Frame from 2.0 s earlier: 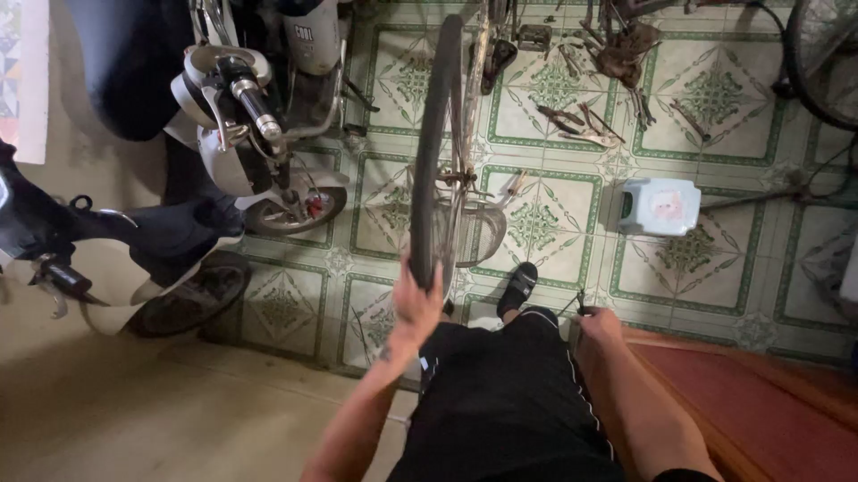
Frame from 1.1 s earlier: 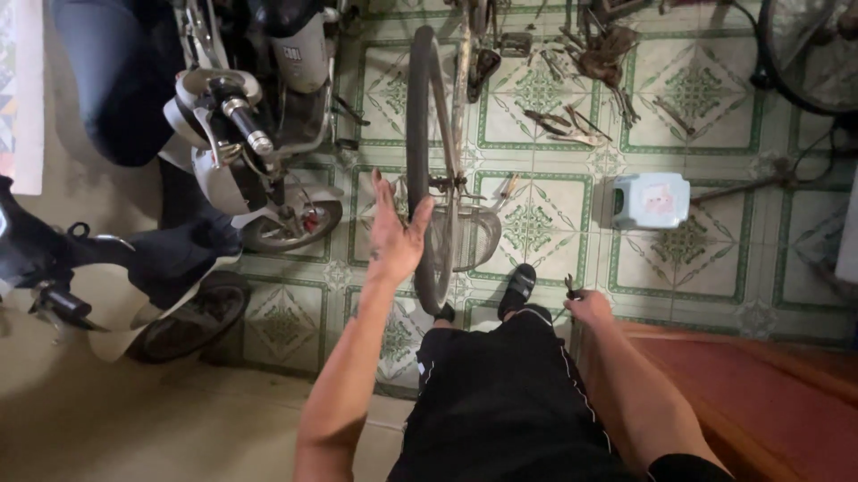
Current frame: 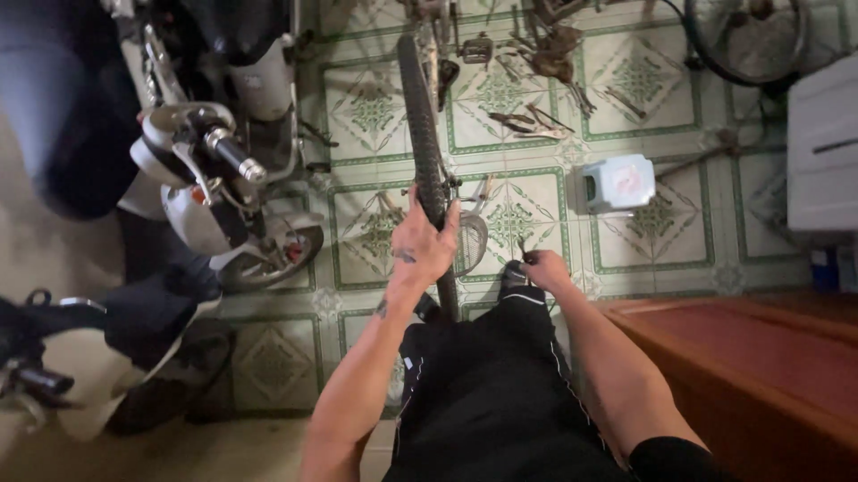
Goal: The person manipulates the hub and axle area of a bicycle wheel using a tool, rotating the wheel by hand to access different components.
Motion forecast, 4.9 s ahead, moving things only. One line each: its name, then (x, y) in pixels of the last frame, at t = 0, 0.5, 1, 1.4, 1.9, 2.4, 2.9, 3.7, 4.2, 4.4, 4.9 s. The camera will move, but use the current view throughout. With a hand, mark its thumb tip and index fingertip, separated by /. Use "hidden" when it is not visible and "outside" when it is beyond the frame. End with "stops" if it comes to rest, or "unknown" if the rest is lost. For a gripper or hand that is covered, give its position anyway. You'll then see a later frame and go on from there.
spoked bicycle wheel with black tire: (429, 177) (441, 159) (449, 153) (447, 149) (448, 148) (448, 148) (444, 151) (442, 157) (442, 158) (447, 157) (452, 156)
small dark wrench: (527, 254) (486, 195) (480, 186) (475, 186) (471, 186) (472, 188) (470, 197) (469, 206) (500, 211) (487, 192) (476, 183)
left hand: (458, 206)/(424, 180) (455, 170)/(424, 155) (457, 161)/(435, 157) (455, 159)/(441, 160) (457, 161)/(440, 158) (457, 161)/(442, 162) (456, 163)/(439, 160) (454, 166)/(435, 158) (455, 167)/(438, 161) (457, 165)/(440, 161) (461, 165)/(448, 170)
right hand: (521, 266)/(525, 257) (486, 205)/(485, 196) (480, 195)/(478, 186) (471, 195)/(471, 186) (469, 196)/(470, 187) (469, 197)/(468, 191) (465, 208)/(466, 199) (460, 205)/(460, 207) (496, 220)/(498, 215) (486, 201)/(487, 192) (479, 188)/(477, 183)

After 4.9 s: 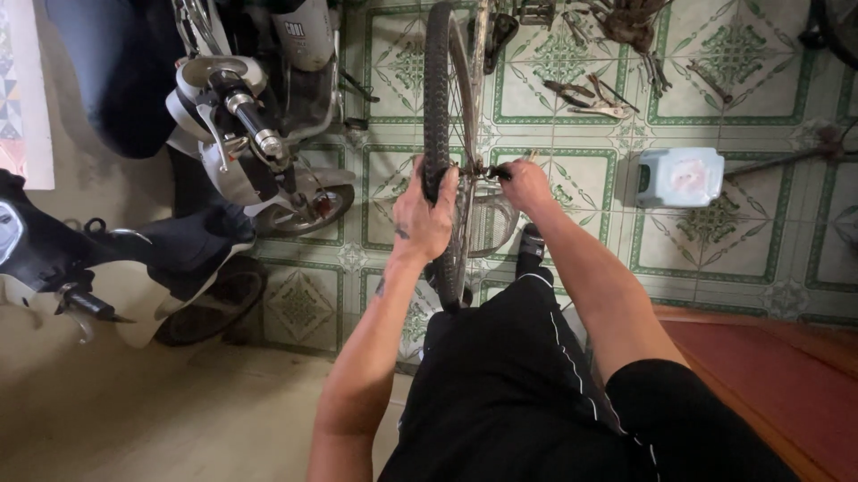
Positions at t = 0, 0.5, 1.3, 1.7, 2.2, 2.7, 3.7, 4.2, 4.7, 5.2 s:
spoked bicycle wheel with black tire: (449, 157) (451, 154) (453, 153) (453, 152) (457, 147) (461, 153) (458, 148) (466, 144) (467, 142) (459, 159)
small dark wrench: (497, 171) (496, 168) (496, 168) (492, 168) (500, 174) (493, 187) (514, 178) (503, 167) (505, 172) (502, 179)
left hand: (454, 170)/(446, 170) (457, 170)/(442, 159) (459, 173)/(447, 162) (458, 175)/(442, 160) (461, 174)/(441, 148) (465, 167)/(451, 154) (462, 168)/(448, 155) (465, 169)/(453, 156) (469, 168)/(456, 155) (463, 176)/(451, 163)
right hand: (500, 178)/(498, 171) (503, 172)/(494, 166) (505, 175)/(497, 164) (498, 174)/(493, 164) (503, 184)/(505, 179) (483, 199)/(486, 202) (511, 186)/(512, 179) (505, 170)/(500, 167) (504, 185)/(505, 176) (503, 192)/(498, 181)

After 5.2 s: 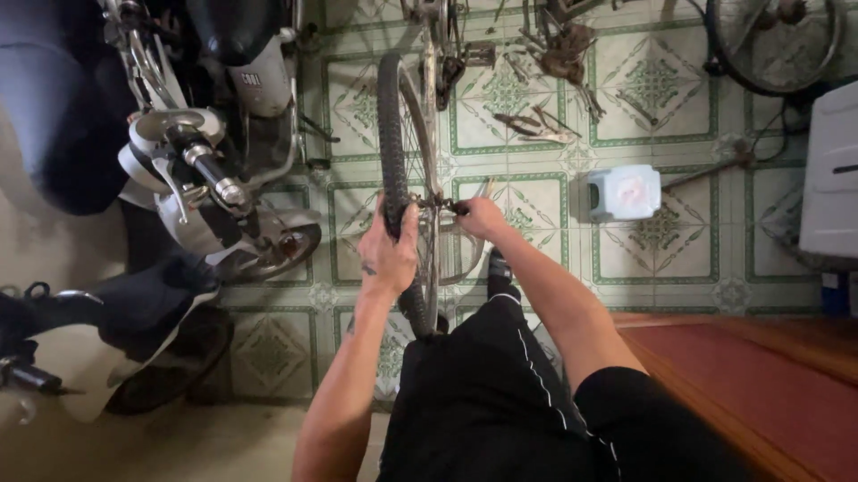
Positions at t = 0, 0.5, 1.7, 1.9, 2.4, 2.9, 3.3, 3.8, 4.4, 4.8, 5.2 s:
small dark wrench: (457, 208) (458, 207) (455, 207) (456, 208) (455, 212) (460, 237) (466, 207) (458, 199) (457, 206) (452, 221) (465, 238)
right hand: (459, 219)/(454, 209) (454, 219)/(455, 210) (450, 220)/(448, 210) (450, 220)/(448, 211) (445, 221)/(445, 216) (451, 249)/(453, 247) (460, 213)/(460, 206) (455, 205)/(453, 202) (453, 214)/(457, 208) (445, 221)/(443, 223) (462, 249)/(463, 246)

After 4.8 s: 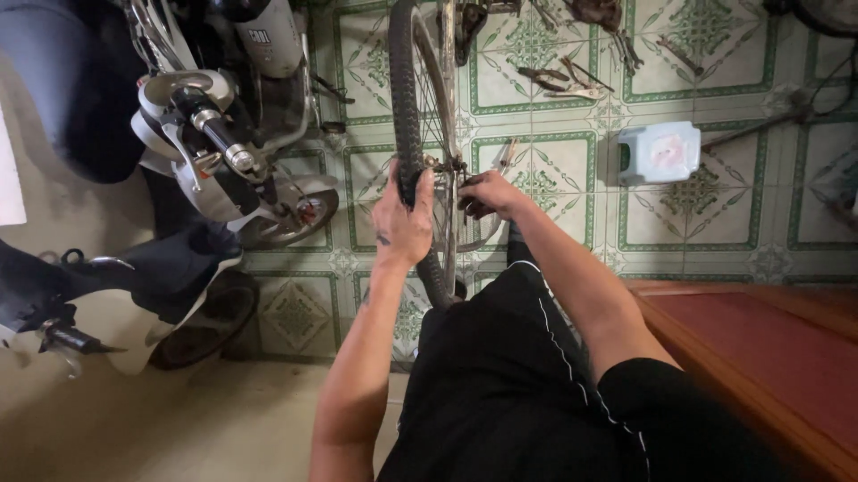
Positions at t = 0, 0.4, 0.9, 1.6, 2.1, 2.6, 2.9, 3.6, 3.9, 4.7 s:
spoked bicycle wheel with black tire: (422, 153) (421, 161) (421, 158) (426, 153) (424, 154) (426, 170) (420, 167) (417, 160) (419, 156) (423, 153)
small dark wrench: (469, 191) (483, 209) (477, 168) (473, 165) (474, 171) (472, 187) (468, 192) (486, 195) (475, 170) (472, 169)
right hand: (461, 191)/(459, 194) (480, 220)/(481, 217) (480, 175)/(473, 167) (476, 170)/(469, 164) (473, 178)/(474, 173) (466, 198)/(463, 197) (461, 197)/(458, 196) (481, 204)/(485, 199) (476, 179)/(476, 172) (471, 176)/(477, 174)

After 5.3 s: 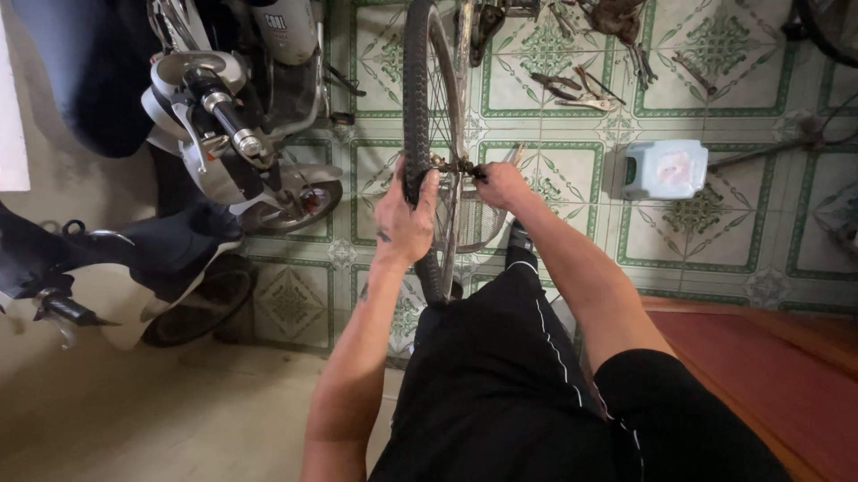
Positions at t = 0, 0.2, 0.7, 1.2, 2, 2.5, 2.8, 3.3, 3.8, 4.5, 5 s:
spoked bicycle wheel with black tire: (432, 150) (433, 150) (429, 150) (426, 158) (435, 149) (441, 143) (433, 148) (429, 158) (436, 150) (440, 147) (448, 138)
small dark wrench: (479, 173) (478, 170) (478, 178) (476, 198) (480, 165) (481, 162) (477, 180) (491, 192) (505, 203) (494, 162) (495, 159)
left hand: (432, 172)/(423, 159) (434, 171)/(422, 158) (434, 168)/(416, 153) (435, 173)/(424, 162) (433, 168)/(421, 157) (438, 167)/(420, 148) (436, 168)/(424, 154) (444, 165)/(413, 135) (443, 116)/(397, 88) (432, 135)/(400, 108) (443, 136)/(414, 112)
right hand: (476, 182)/(479, 177) (477, 179)/(483, 178) (472, 187)/(479, 183) (467, 201)/(466, 205) (482, 171)/(478, 164) (483, 168)/(481, 160) (472, 190)/(473, 181) (480, 200)/(482, 205) (499, 215)/(503, 207) (501, 168)/(499, 161) (506, 161)/(503, 155)

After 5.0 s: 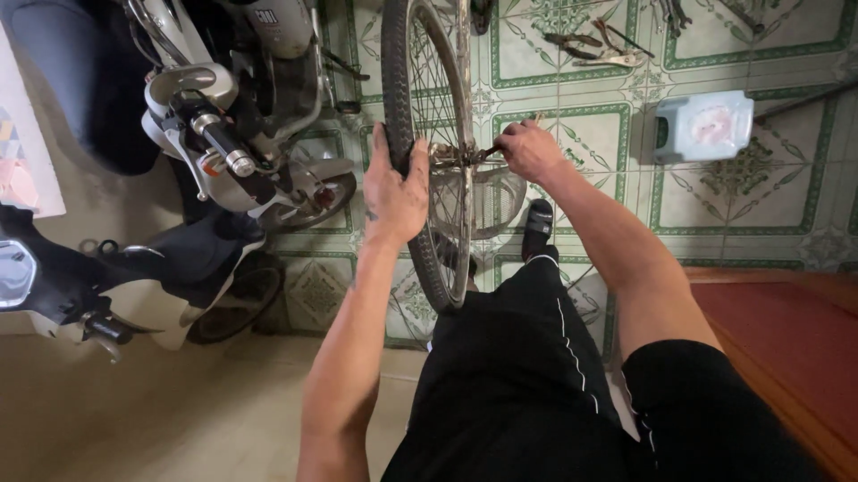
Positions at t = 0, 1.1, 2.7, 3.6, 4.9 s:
spoked bicycle wheel with black tire: (428, 147) (418, 149) (387, 171) (387, 170) (381, 159)
small dark wrench: (492, 150) (511, 196) (401, 198) (405, 195) (425, 199)
left hand: (421, 147)/(390, 121) (423, 131)/(389, 107) (407, 130)/(440, 68) (411, 127)/(437, 77) (400, 85)/(416, 100)
right hand: (503, 151)/(500, 145) (509, 216)/(511, 205) (395, 207)/(409, 214) (398, 208)/(410, 217) (413, 216)/(424, 221)

